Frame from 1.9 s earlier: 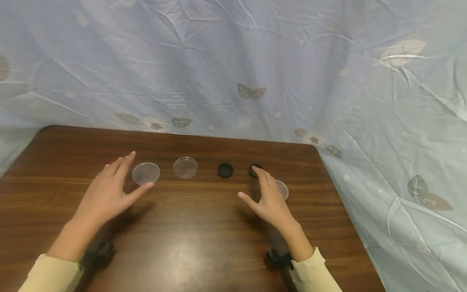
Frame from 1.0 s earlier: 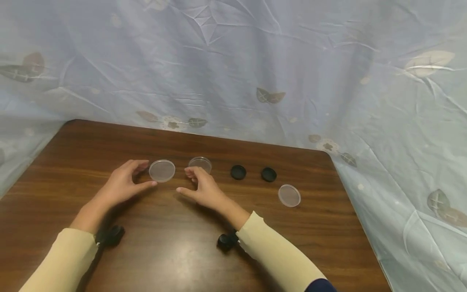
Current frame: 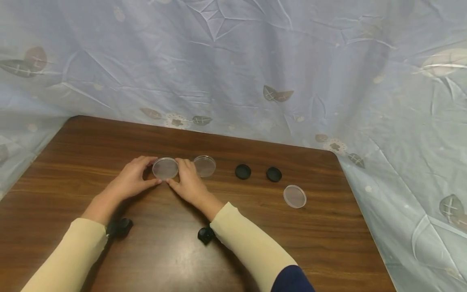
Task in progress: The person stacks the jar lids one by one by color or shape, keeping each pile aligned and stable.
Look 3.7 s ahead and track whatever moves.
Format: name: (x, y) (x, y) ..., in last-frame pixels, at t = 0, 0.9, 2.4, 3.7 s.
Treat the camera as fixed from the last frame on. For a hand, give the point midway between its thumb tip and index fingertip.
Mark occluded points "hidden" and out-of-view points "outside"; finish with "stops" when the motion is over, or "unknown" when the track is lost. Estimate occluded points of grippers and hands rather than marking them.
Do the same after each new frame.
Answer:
clear plastic jar lid: (165, 169) (169, 179) (207, 227) (209, 229)
left hand: (159, 170) (164, 180) (200, 224) (245, 196)
right hand: (171, 169) (175, 180) (212, 226) (289, 202)

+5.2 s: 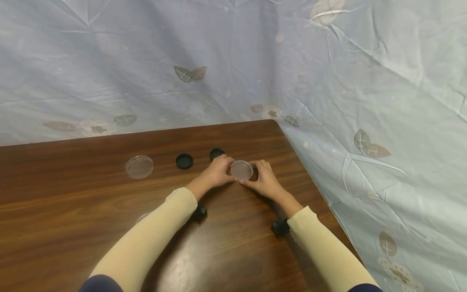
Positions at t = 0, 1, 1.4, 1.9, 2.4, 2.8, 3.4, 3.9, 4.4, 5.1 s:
frosted translucent jar lid: (242, 170) (209, 173) (185, 185) (161, 206) (148, 222) stops
left hand: (235, 171) (202, 177) (175, 189) (149, 212) (136, 227) (135, 230) stops
right hand: (244, 173) (213, 177) (188, 189) (164, 209) (152, 224) stops

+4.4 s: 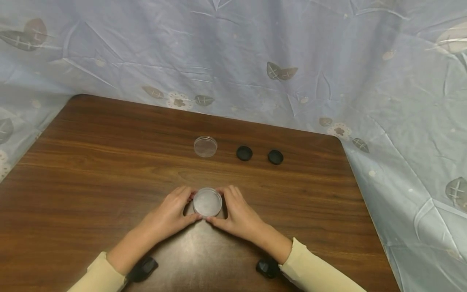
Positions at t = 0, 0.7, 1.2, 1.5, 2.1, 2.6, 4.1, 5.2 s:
transparent glossy jar lid: (205, 147) (205, 147) (205, 147) (205, 147) (205, 147) (205, 147) (206, 148) (209, 189)
left hand: (199, 204) (199, 205) (199, 205) (192, 195) (185, 154) (194, 149) (199, 150) (201, 190)
right hand: (211, 205) (211, 205) (211, 205) (222, 192) (221, 163) (215, 152) (211, 151) (215, 192)

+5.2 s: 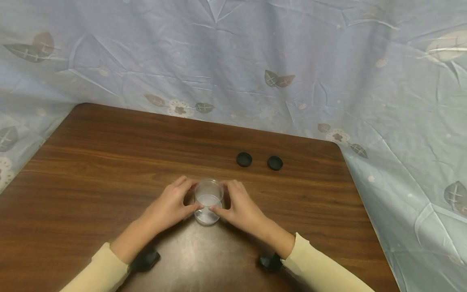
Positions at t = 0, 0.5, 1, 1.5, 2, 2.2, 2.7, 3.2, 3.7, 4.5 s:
transparent glossy jar lid: (209, 193) (207, 203) (208, 206) (208, 207) (208, 208) (208, 208) (208, 208) (209, 208) (208, 208) (208, 211)
left hand: (200, 194) (199, 205) (199, 209) (199, 209) (199, 209) (199, 209) (200, 210) (201, 210) (201, 209) (213, 159)
right hand: (214, 196) (214, 206) (213, 210) (213, 211) (214, 211) (214, 211) (214, 212) (215, 211) (215, 211) (250, 175)

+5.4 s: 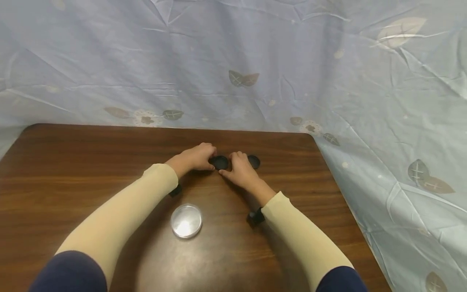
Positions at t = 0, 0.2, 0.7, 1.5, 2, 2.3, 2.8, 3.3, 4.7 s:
black jar lid: (221, 162) (222, 163) (225, 169) (252, 198) (255, 201) stops
left hand: (214, 163) (214, 164) (219, 170) (244, 197) (247, 201) (246, 201) (244, 200) (239, 165) (249, 164)
right hand: (224, 165) (223, 166) (227, 173) (253, 201) (256, 206) (256, 206) (257, 204) (268, 177) (256, 166)

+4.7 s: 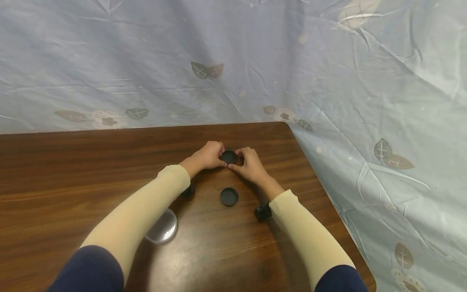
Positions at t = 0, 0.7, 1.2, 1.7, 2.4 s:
black jar lid: (229, 157) (233, 169) (232, 188) (230, 195) (230, 195)
left hand: (224, 159) (227, 170) (226, 189) (224, 195) (224, 197)
right hand: (232, 160) (235, 171) (235, 191) (233, 197) (233, 199)

